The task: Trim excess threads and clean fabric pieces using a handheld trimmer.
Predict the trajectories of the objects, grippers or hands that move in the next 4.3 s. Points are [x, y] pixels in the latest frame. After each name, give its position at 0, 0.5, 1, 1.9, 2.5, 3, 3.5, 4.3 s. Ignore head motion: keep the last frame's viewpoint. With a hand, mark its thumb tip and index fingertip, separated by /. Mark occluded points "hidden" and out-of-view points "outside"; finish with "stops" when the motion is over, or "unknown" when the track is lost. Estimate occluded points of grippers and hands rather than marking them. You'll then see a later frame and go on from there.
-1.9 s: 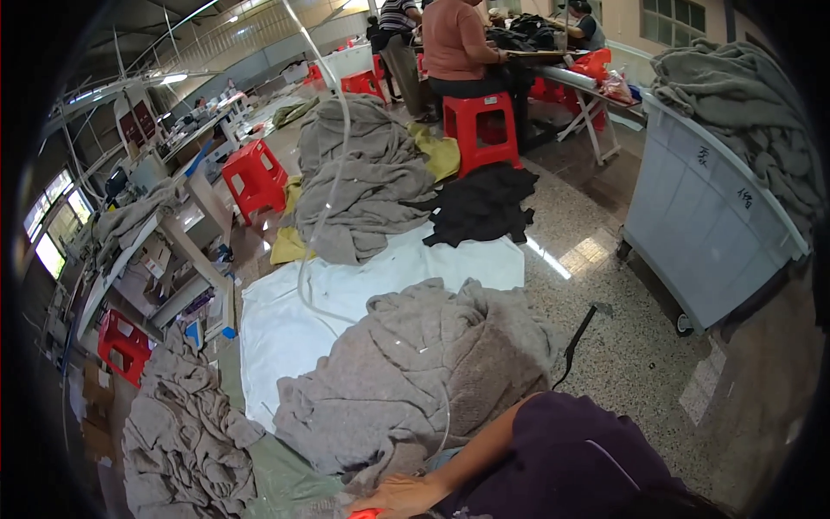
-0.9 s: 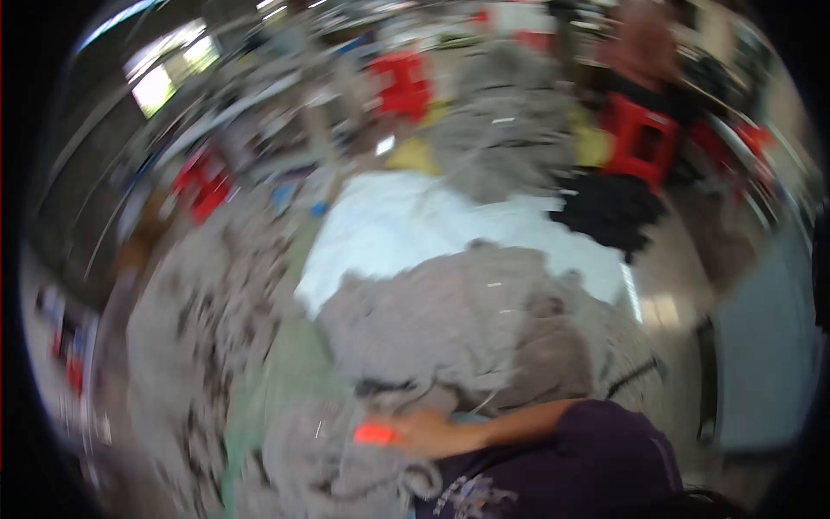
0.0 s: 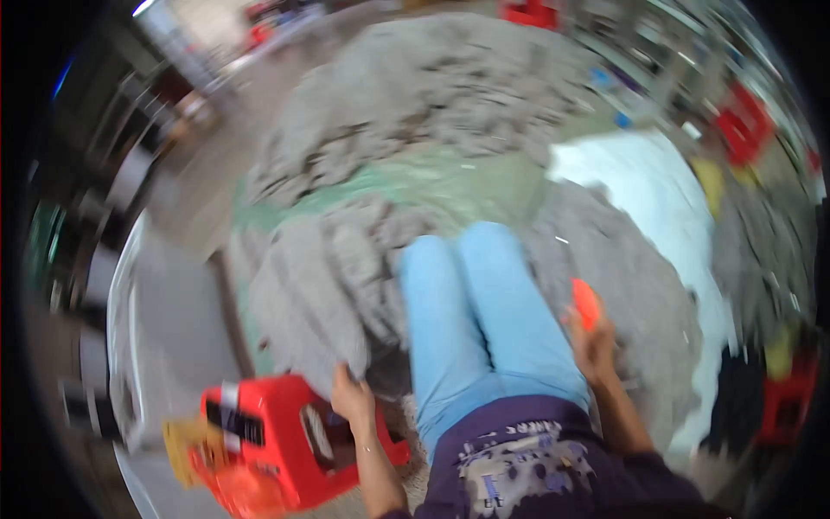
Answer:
orange air gun with metal nozzle: [585, 302] [632, 343] [577, 402] [680, 285] [646, 263] [776, 313] [502, 368] [505, 354]
gray knit sweater: [318, 285] [309, 305] stops
gray knit sweater: [616, 292] [616, 292] [616, 292] [616, 292] [616, 292] [619, 270] [498, 291] [498, 292]
left hand: [345, 379]/[330, 364] [364, 321]/[348, 311] [463, 313]/[457, 305] [489, 326]/[485, 322] [552, 304]/[550, 279] [496, 179]/[505, 163] [392, 317]/[400, 319] [417, 316]/[410, 331]
right hand: [572, 308]/[579, 286] [617, 361]/[643, 336] [575, 416]/[596, 392] [664, 302]/[687, 279] [644, 295]/[655, 253] [741, 328]/[776, 300] [503, 389]/[500, 358] [513, 366]/[519, 351]

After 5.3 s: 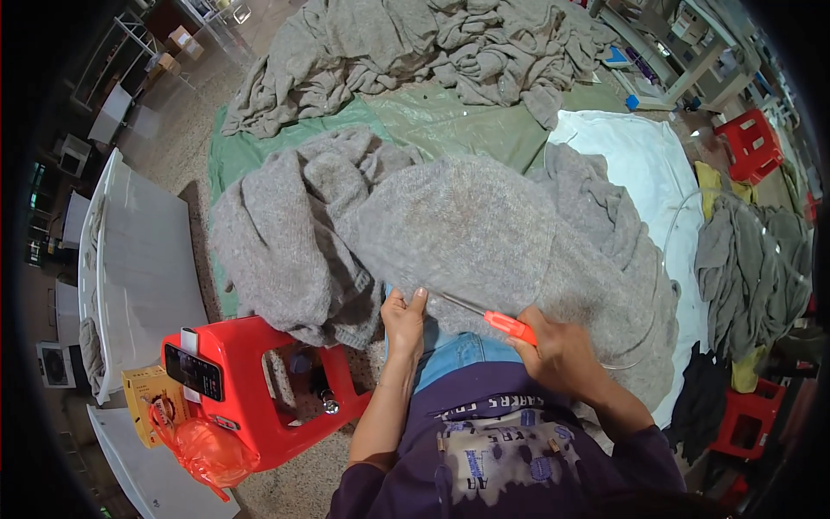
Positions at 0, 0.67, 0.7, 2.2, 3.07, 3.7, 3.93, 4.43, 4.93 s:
orange air gun with metal nozzle: [510, 326] [523, 338] [522, 339] [546, 318] [659, 235] [533, 285] [516, 330] [511, 314] [539, 320]
gray knit sweater: [477, 240] [476, 242] [476, 242] [436, 244] [446, 270] [454, 231] stops
left hand: [424, 290]/[420, 285] [432, 305]/[424, 298] [432, 306]/[423, 300] [273, 212]/[270, 222] [264, 239]/[279, 224] [421, 269]/[416, 267] [381, 260]/[378, 267] [385, 259]/[406, 254] [431, 275]/[449, 274]
right hand: [515, 341]/[527, 328] [528, 352]/[545, 339] [528, 353]/[544, 340] [529, 350]/[561, 295] [637, 263]/[641, 213] [531, 303]/[532, 273] [522, 342]/[523, 323] [508, 330]/[514, 313] [530, 336]/[543, 312]

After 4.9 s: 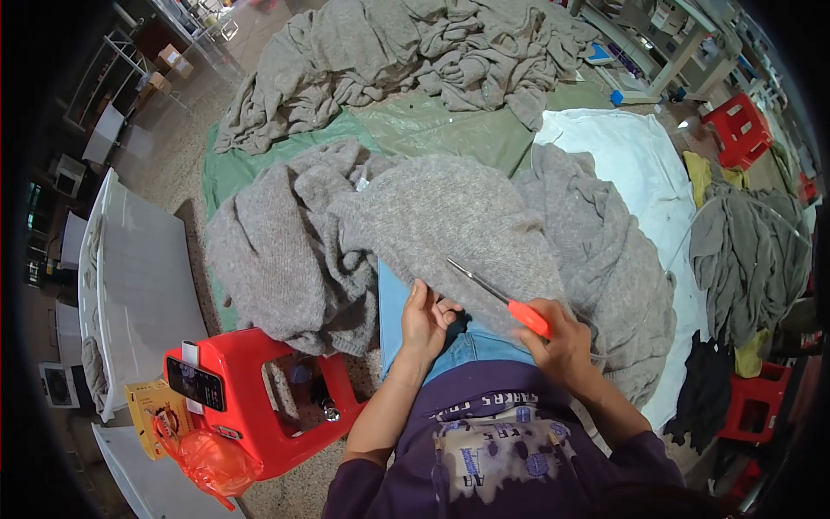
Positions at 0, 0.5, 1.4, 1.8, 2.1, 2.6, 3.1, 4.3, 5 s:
orange air gun with metal nozzle: [528, 317] [580, 337] [466, 282] [488, 295] [504, 288] [496, 326] [558, 267] [566, 249] [570, 252]
gray knit sweater: [447, 234] [446, 243] [436, 216] [436, 222] [438, 228] [438, 237] [430, 246] [228, 95] [287, 230]
left hand: [421, 279]/[438, 278] [361, 279]/[370, 268] [374, 242]/[373, 244] [347, 235]/[348, 235] [349, 243]/[359, 235] [393, 281]/[394, 272] [501, 381]/[502, 363] unknown
right hand: [520, 333]/[531, 308] [559, 355]/[563, 328] [475, 291]/[482, 271] [491, 307]/[503, 293] [498, 302]/[510, 288] [500, 339]/[510, 322] [540, 276]/[550, 267] [556, 250]/[560, 242] [554, 257]/[559, 251]

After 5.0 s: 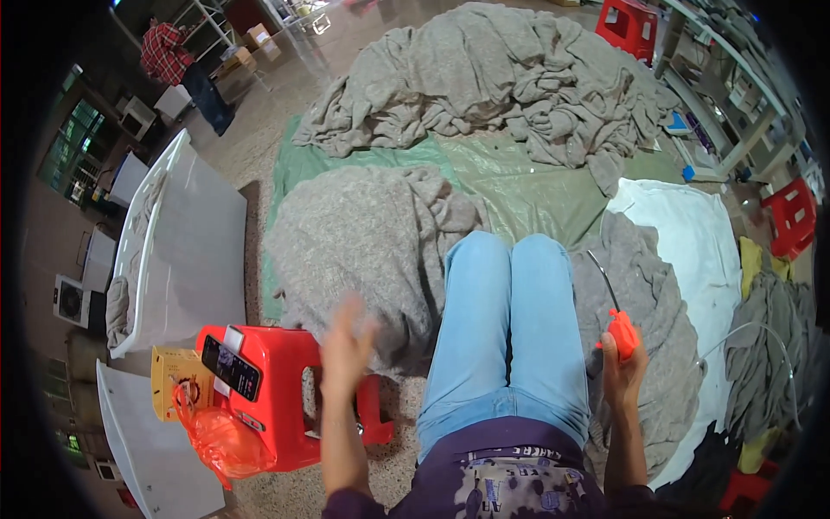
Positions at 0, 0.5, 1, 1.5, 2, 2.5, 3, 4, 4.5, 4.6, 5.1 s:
orange air gun with metal nozzle: [622, 335] [630, 353] [668, 384] [599, 362] [603, 410] [655, 355] [552, 410] [536, 372] [517, 377] [520, 375] [541, 382]
gray knit sweater: [361, 253] [375, 263] [357, 254] stops
gray knit sweater: [648, 331] [648, 331] [648, 331] [648, 331] [648, 331] [648, 331] [627, 346] [519, 296] [510, 298] [509, 299] [509, 307]
left hand: [368, 325]/[353, 301] [394, 277]/[363, 262] [398, 281]/[381, 254] [404, 298]/[396, 285] [412, 305]/[408, 297] [585, 365]/[594, 326] [598, 259]/[597, 216] [418, 287]/[422, 283] [437, 315]/[430, 302] [435, 319]/[430, 305] [453, 342]/[448, 334]
right hand: [607, 337]/[613, 331] [618, 353]/[624, 347] [655, 386]/[675, 372] [575, 384]/[614, 359] [599, 427]/[618, 405] [641, 383]/[661, 346] [554, 422]/[568, 378] [529, 385]/[535, 358] [518, 389]/[528, 376] [517, 388]/[529, 378] [536, 395]/[548, 379]

